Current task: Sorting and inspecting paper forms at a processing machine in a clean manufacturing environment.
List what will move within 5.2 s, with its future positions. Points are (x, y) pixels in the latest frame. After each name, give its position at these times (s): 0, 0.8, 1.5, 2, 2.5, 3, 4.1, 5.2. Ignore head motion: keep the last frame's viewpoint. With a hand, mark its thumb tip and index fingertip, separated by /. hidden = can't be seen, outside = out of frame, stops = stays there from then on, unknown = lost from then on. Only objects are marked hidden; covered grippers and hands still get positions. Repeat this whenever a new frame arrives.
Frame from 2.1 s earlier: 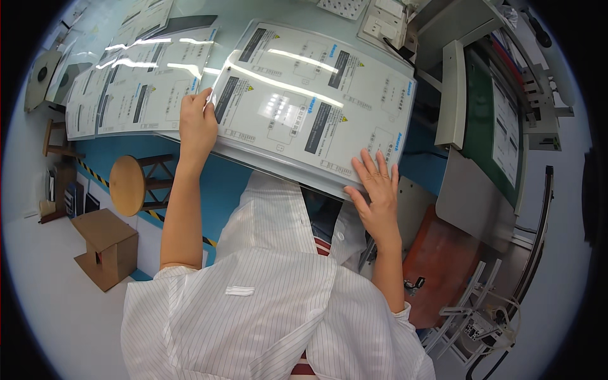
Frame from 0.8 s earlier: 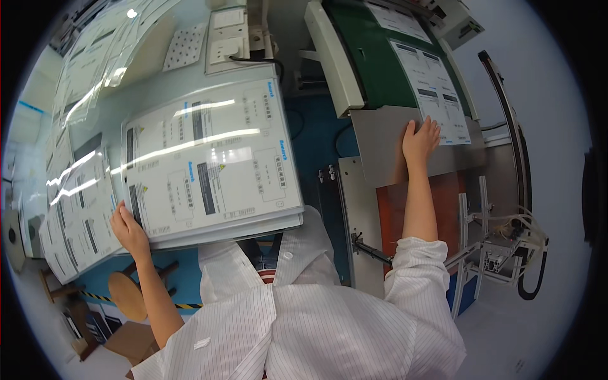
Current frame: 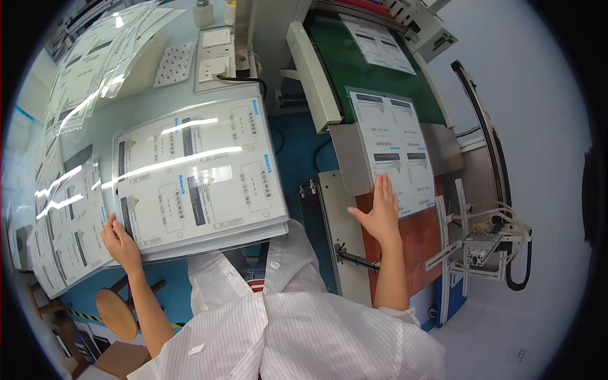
glossy printed label sheet: (394, 149) (168, 197) (175, 182) (182, 176) (191, 172) (191, 172) (191, 172) hidden
glossy printed label sheet: (378, 44) (378, 44) (378, 44) (378, 44) (378, 44) (409, 99) (391, 147) (190, 179)
left hand: (114, 222)/(113, 215) (121, 225)/(130, 219) (124, 233)/(118, 224) (121, 234)/(117, 224) (117, 217)/(115, 209) (109, 222)/(107, 212) (117, 215)/(115, 206) (116, 229)/(117, 220)
right hand: (364, 199)/(383, 176) (267, 218)/(239, 211) (247, 228)/(237, 201) (247, 226)/(238, 203) (369, 149)/(382, 135) (387, 131)/(401, 124) (390, 195)/(393, 176) (282, 211)/(287, 203)

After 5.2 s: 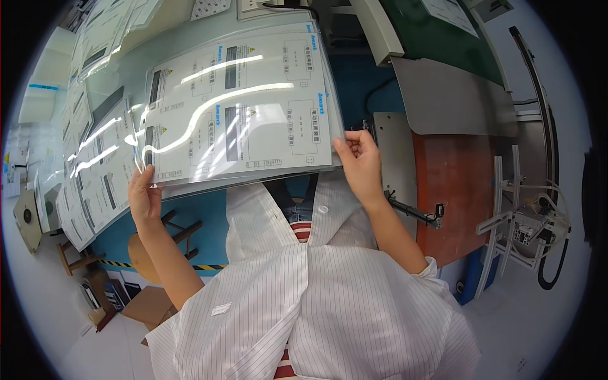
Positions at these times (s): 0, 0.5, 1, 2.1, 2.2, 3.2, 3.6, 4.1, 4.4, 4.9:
glossy printed label sheet: (233, 106) (231, 101) (221, 109) (234, 99) (234, 99) (234, 99) hidden hidden hidden hidden
glossy printed label sheet: (451, 14) (451, 14) (451, 14) (475, 60) (477, 70) (410, 55) (204, 125) (220, 102) (231, 99) (237, 98)
left hand: (147, 167)/(149, 157) (156, 169)/(154, 160) (158, 166)/(152, 160) (149, 161)/(143, 153) (152, 158)/(144, 151) (151, 153)/(151, 142) (143, 150)/(157, 140) (153, 148)/(152, 149) (154, 150)/(149, 147) (153, 155)/(149, 146)
right hand: (336, 142)/(341, 134) (344, 153)/(338, 164) (351, 137)/(354, 151) (442, 96)/(458, 91) (451, 96)/(473, 96) (428, 125)/(425, 101) (327, 154)/(303, 147) (318, 148)/(305, 127) (314, 157)/(303, 132) (332, 155)/(351, 109)

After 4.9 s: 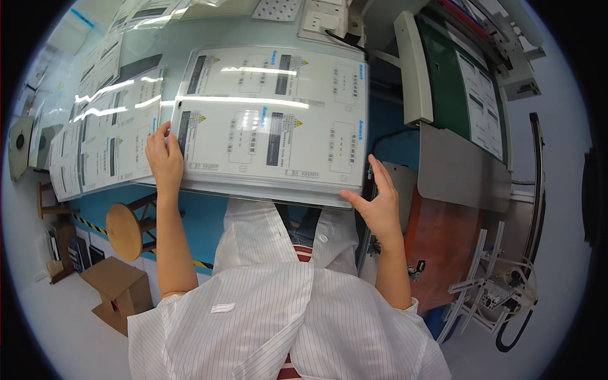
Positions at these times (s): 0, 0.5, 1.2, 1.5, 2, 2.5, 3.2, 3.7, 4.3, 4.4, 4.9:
glossy printed label sheet: (482, 104) (482, 104) (487, 151) (479, 159) (468, 175) (246, 124) (264, 117) (270, 119) (275, 112) stops
glossy printed label sheet: hidden (474, 66) (474, 66) (474, 66) (474, 66) (474, 66) (474, 66) (474, 66) (474, 66) (474, 66) (489, 137)
left hand: (172, 136)/(171, 125) (171, 135)/(170, 120) (170, 137)/(169, 124) (170, 139)/(167, 127) (175, 135)/(171, 124) (152, 126)/(172, 119) (172, 138)/(170, 128) (170, 139)/(169, 128) (170, 141)/(168, 126) (167, 139)/(165, 127) (160, 136)/(159, 129)
right hand: (345, 194)/(373, 158) (336, 197)/(358, 164) (466, 164)/(483, 168) (449, 178)/(466, 178) (449, 196)/(457, 186) (359, 195)/(337, 182) (338, 192)/(347, 159) (339, 191)/(367, 161) (391, 171)/(406, 154) (428, 161)/(443, 151) (462, 152)/(477, 154)

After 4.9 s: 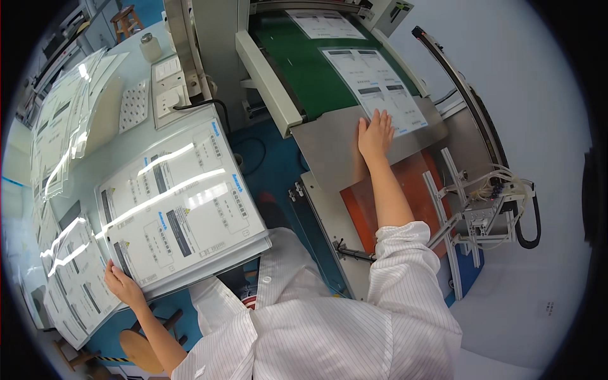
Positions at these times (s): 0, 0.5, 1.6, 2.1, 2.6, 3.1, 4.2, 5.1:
glossy printed label sheet: (375, 87) (379, 121) (158, 213) (167, 218) (170, 209) stops
glossy printed label sheet: (326, 25) (326, 25) (326, 25) (326, 25) (326, 25) (326, 25) (379, 93) (306, 115)
left hand: (113, 268)/(110, 261) (115, 268)/(112, 262) (115, 268)/(121, 260) (130, 288)/(123, 277) (130, 287)/(122, 276) (115, 260)/(108, 253) (114, 264)/(110, 257) (119, 261)/(112, 254)
right hand: (361, 120)/(378, 109) (359, 159)/(377, 145) (245, 243)/(226, 245) (248, 237)/(223, 231) (244, 245)/(224, 226) (331, 140)/(336, 120) (361, 116)/(375, 109) (345, 181)/(337, 161)

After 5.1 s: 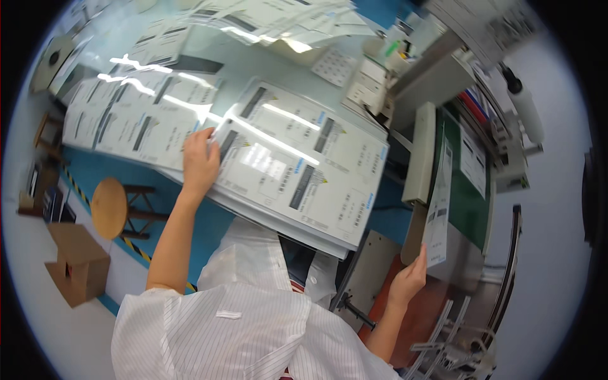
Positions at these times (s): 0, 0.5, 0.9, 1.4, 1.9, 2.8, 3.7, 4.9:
glossy printed label sheet: (440, 204) (280, 163) (286, 162) (296, 161) (301, 159) (301, 159) (301, 159) hidden
glossy printed label sheet: (473, 161) (473, 161) (473, 161) (473, 161) (473, 161) (468, 218) (446, 239) (296, 162)
left hand: (213, 143)/(212, 131) (214, 152)/(219, 149) (214, 148)/(213, 135) (211, 148)/(211, 134) (211, 136)/(208, 129) (198, 136)/(196, 129) (205, 140)/(204, 133) (202, 155)/(205, 146)
right hand: (419, 261)/(425, 246) (339, 235)/(325, 221) (324, 235)/(323, 216) (324, 234)/(325, 216) (427, 234)/(442, 230) (448, 221)/(460, 222) (422, 264)/(429, 255) (324, 233)/(326, 210)

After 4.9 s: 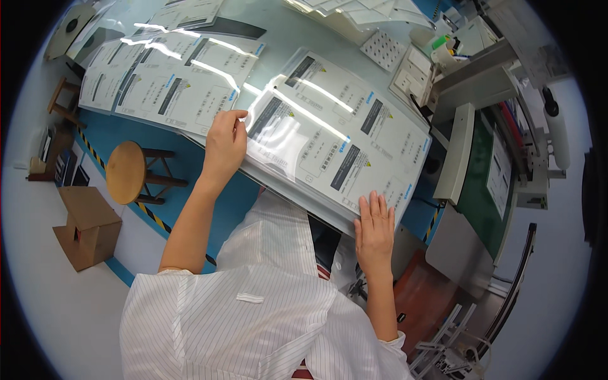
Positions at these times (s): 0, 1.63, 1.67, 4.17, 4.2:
glossy printed label sheet: (337, 142) (317, 129) (317, 129) hidden hidden
glossy printed label sheet: (500, 176) (496, 215) (496, 216) (337, 146) (336, 146)
left hand: (241, 123)/(245, 114) (242, 98)/(238, 85) (243, 98)/(239, 85) (250, 127)/(256, 120) (249, 129)/(254, 120)
right hand: (360, 221)/(365, 198) (467, 230)/(478, 232) (468, 230)/(479, 232) (384, 229)/(369, 210) (382, 229)/(366, 209)

